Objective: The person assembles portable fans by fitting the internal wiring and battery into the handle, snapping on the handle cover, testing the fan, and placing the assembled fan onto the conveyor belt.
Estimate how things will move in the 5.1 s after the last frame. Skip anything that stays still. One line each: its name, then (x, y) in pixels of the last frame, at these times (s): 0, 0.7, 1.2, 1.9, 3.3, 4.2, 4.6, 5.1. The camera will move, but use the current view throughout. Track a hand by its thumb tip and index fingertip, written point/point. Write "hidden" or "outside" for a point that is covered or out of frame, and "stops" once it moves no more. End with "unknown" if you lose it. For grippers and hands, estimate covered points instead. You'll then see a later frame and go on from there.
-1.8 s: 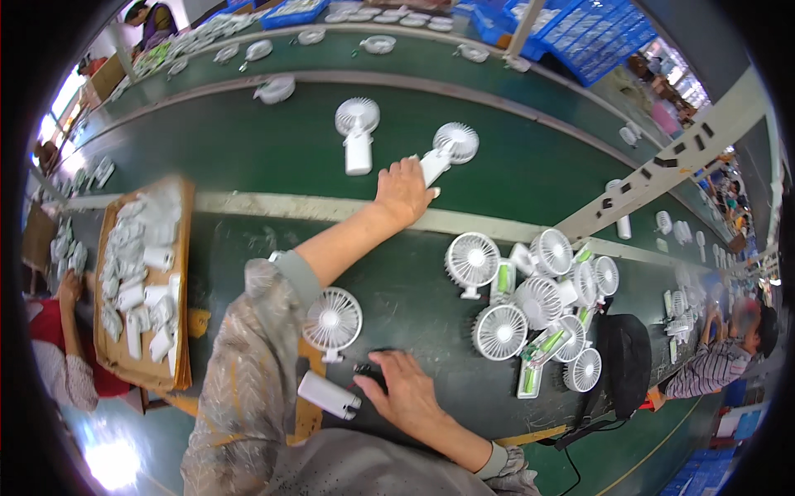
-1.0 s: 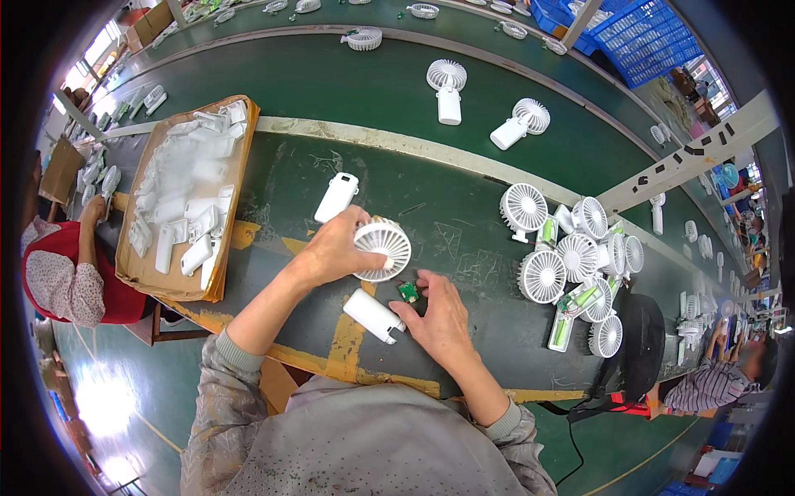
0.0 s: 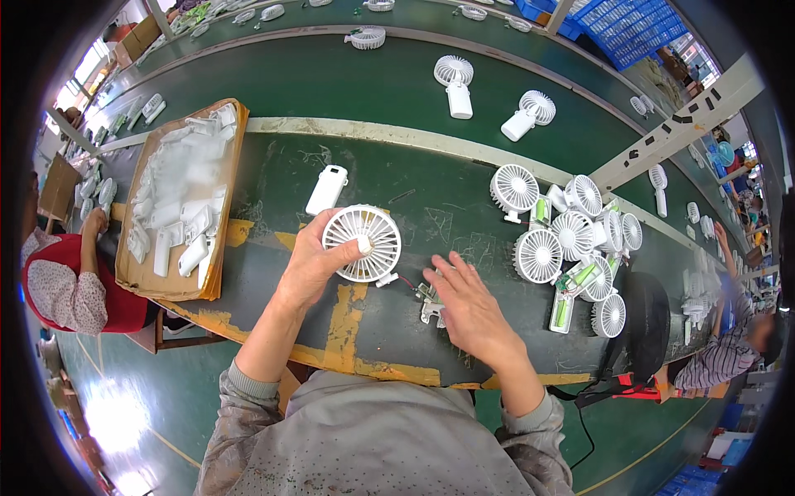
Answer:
round white fan head: (361, 243) (363, 247) (401, 255) (417, 244) stops
white fan handle with green battery: (434, 310) (448, 301) (428, 320) (430, 313) (428, 307) stops
left hand: (365, 245)/(358, 217) (366, 261)/(356, 207) (408, 257)/(394, 225) (419, 300)/(423, 266) (409, 287)/(414, 275) (400, 289)/(401, 286) (401, 291)/(403, 284) (401, 297)/(416, 279)
right hand: (447, 307)/(434, 272) (458, 276)/(430, 286) (416, 311)/(406, 307) (424, 286)/(413, 293) (428, 282)/(413, 284) (438, 278)/(416, 279) (434, 282)/(417, 280) (433, 284)/(418, 280)

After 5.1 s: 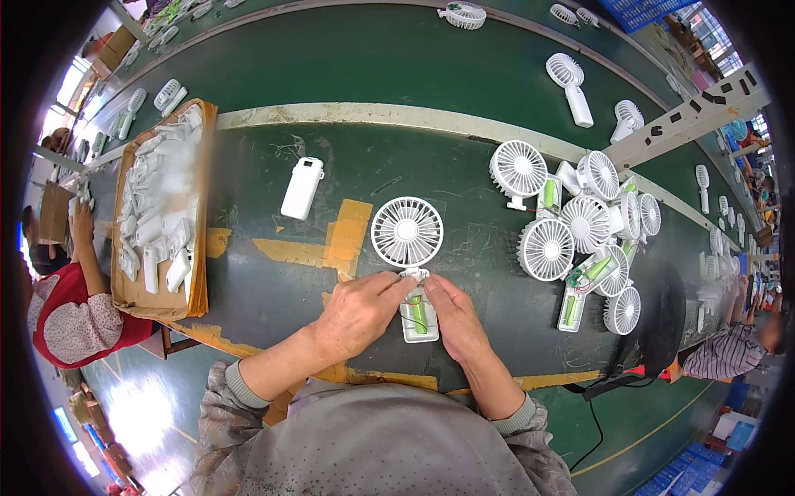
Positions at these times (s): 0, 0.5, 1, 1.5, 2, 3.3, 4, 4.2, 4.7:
round white fan head: (406, 232) (404, 233) (405, 230) (404, 229) (403, 229) (405, 228) (428, 226) (423, 220) (418, 220)
white fan handle with green battery: (419, 311) (417, 312) (418, 308) (419, 308) (419, 307) (420, 307) (418, 301) (412, 297) (406, 300)
white handle cover: (302, 187) (302, 187) (302, 187) (302, 187) (302, 187) (302, 187) (302, 187) (302, 189) (377, 281)
left hand: (392, 301)/(407, 281) (398, 316)/(411, 290) (402, 299)/(418, 281) (403, 294)/(415, 272) (404, 291)/(414, 275) (402, 289)/(415, 270) (368, 279)/(372, 252) (313, 211)/(288, 183) (381, 314)/(355, 263)
right hand: (428, 282)/(413, 276) (415, 302)/(409, 275) (434, 280)/(413, 275) (433, 279)/(411, 276) (436, 275)/(415, 278) (426, 281)/(411, 278) (429, 275)/(412, 272) (423, 272)/(407, 268) (423, 277)/(406, 264)

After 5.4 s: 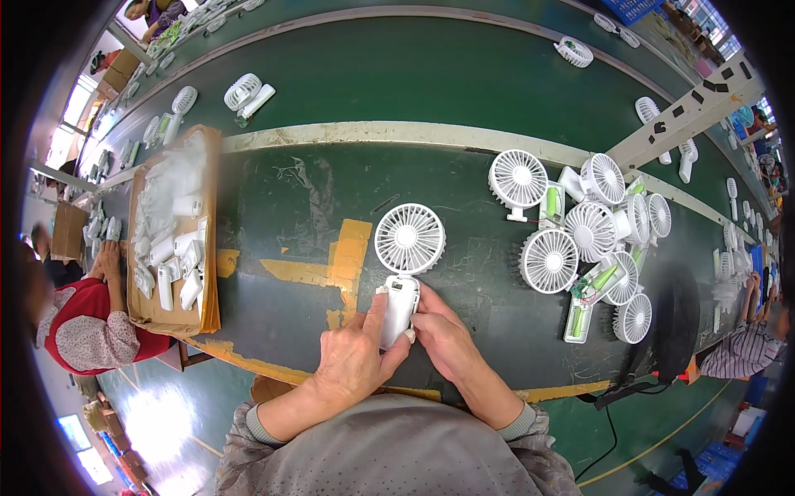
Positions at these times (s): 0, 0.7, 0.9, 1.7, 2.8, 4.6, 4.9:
round white fan head: (410, 238) (414, 243) (416, 243) (416, 248) (455, 261) (424, 247) (424, 245)
white handle cover: (397, 311) (398, 314) (399, 314) (401, 318) (409, 328) (347, 240) (347, 240)
left hand: (403, 340)/(377, 294) (403, 347)/(382, 302) (404, 348)/(383, 303) (404, 352)/(383, 305) (415, 351)/(398, 330) (397, 305)/(400, 298) (401, 304)/(402, 298)
right hand: (412, 318)/(399, 280) (413, 313)/(404, 282) (412, 313)/(403, 283) (406, 308)/(404, 284) (417, 321)/(414, 288) stops

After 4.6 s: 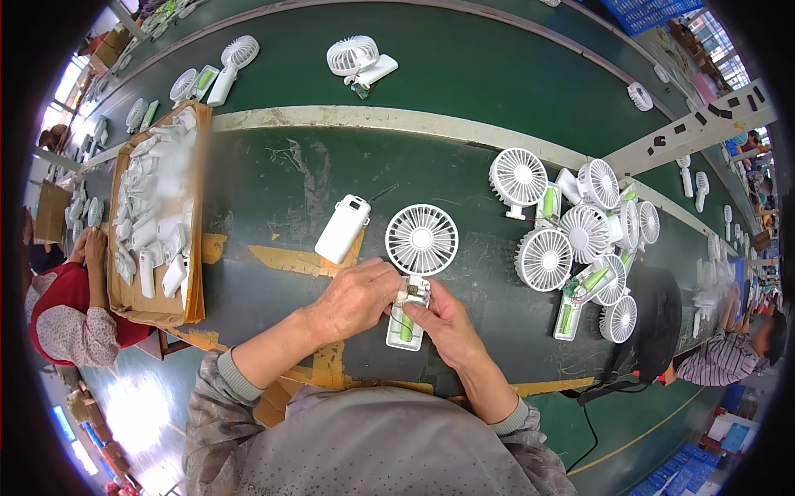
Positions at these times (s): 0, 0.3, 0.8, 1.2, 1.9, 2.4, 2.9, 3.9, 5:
round white fan head: (421, 239) (416, 243) (416, 251) (409, 253) (420, 257) (455, 263) (456, 255) (420, 263) (511, 59)
white fan handle with green battery: (407, 317) (401, 324) (408, 331) (405, 334) (407, 337) (445, 346) (447, 341) (390, 346) (484, 93)
white handle cover: (343, 228) (343, 228) (343, 228) (343, 228) (339, 235) (403, 317) (402, 317) (394, 326) (484, 92)
left hand: (392, 297)/(396, 291) (395, 296)/(398, 291) (394, 294)/(394, 291) (396, 294)/(394, 290) (334, 265)/(312, 244) (393, 352)/(378, 296) (390, 350)/(374, 301) (401, 331)/(394, 329) (419, 78)/(407, 54)
right hand: (408, 305)/(404, 280) (414, 302)/(405, 278) (423, 295)/(407, 280) (422, 294)/(407, 281) (417, 291)/(399, 280) (412, 295)/(402, 275) (408, 304)/(399, 273) (416, 299)/(403, 276) (413, 284)/(398, 271)

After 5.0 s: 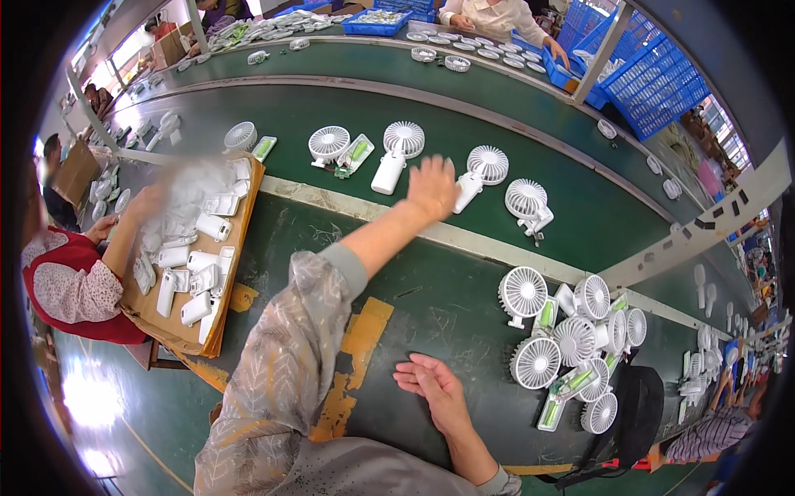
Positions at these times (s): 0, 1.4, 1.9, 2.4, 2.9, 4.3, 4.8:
round white fan head: (329, 143) (409, 309) (410, 358) (413, 352) (422, 335) stops
white fan handle with green battery: (355, 155) (403, 416) (424, 419) (417, 417) (426, 406) stops
left hand: (453, 188)/(446, 163) (398, 303)/(409, 292) (405, 361)/(405, 329) (413, 354)/(408, 331) (406, 393)/(417, 374) (396, 386)/(398, 380) (394, 391)/(408, 376)
right hand: (421, 370)/(410, 357) (391, 406)/(384, 387) (416, 388)/(402, 387) (410, 396)/(400, 387) (424, 376)/(409, 376) stops

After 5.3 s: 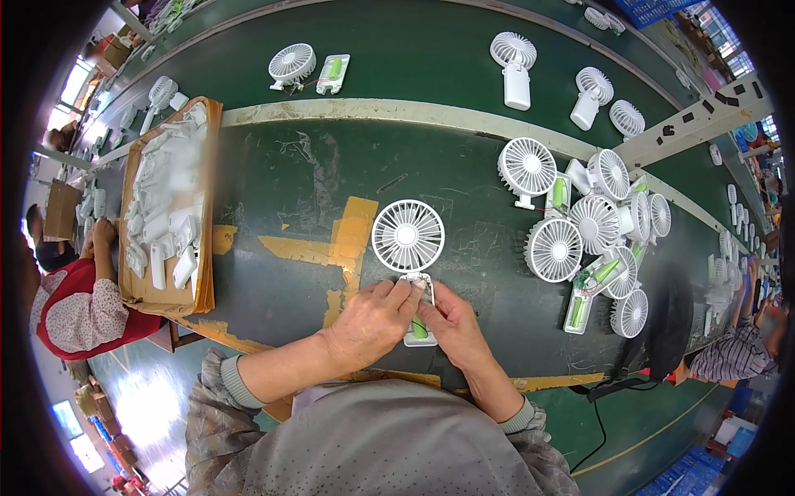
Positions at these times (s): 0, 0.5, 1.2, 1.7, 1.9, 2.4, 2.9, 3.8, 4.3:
round white fan head: (407, 236) (406, 234) (418, 227) (431, 226) (429, 227) (430, 223) (433, 226) (428, 225) (421, 227)
white handle cover: hidden hidden (184, 269) (184, 269) (190, 264) (261, 231) (311, 271) (399, 298) (401, 301)
left hand: (401, 319)/(413, 289) (402, 307)/(415, 283) (401, 312)/(409, 297) (207, 227)/(203, 205) (185, 246)/(186, 211) (252, 231)/(248, 223) (287, 275)/(284, 270) (396, 333)/(374, 280) (405, 332)/(384, 283)
right hand: (415, 304)/(409, 280) (418, 297)/(409, 282) (422, 271)/(411, 271) (436, 267)/(425, 268) (434, 266)/(422, 268) (428, 267)/(416, 266) (429, 269)/(414, 269) (438, 271)/(414, 263) (426, 300)/(406, 265)

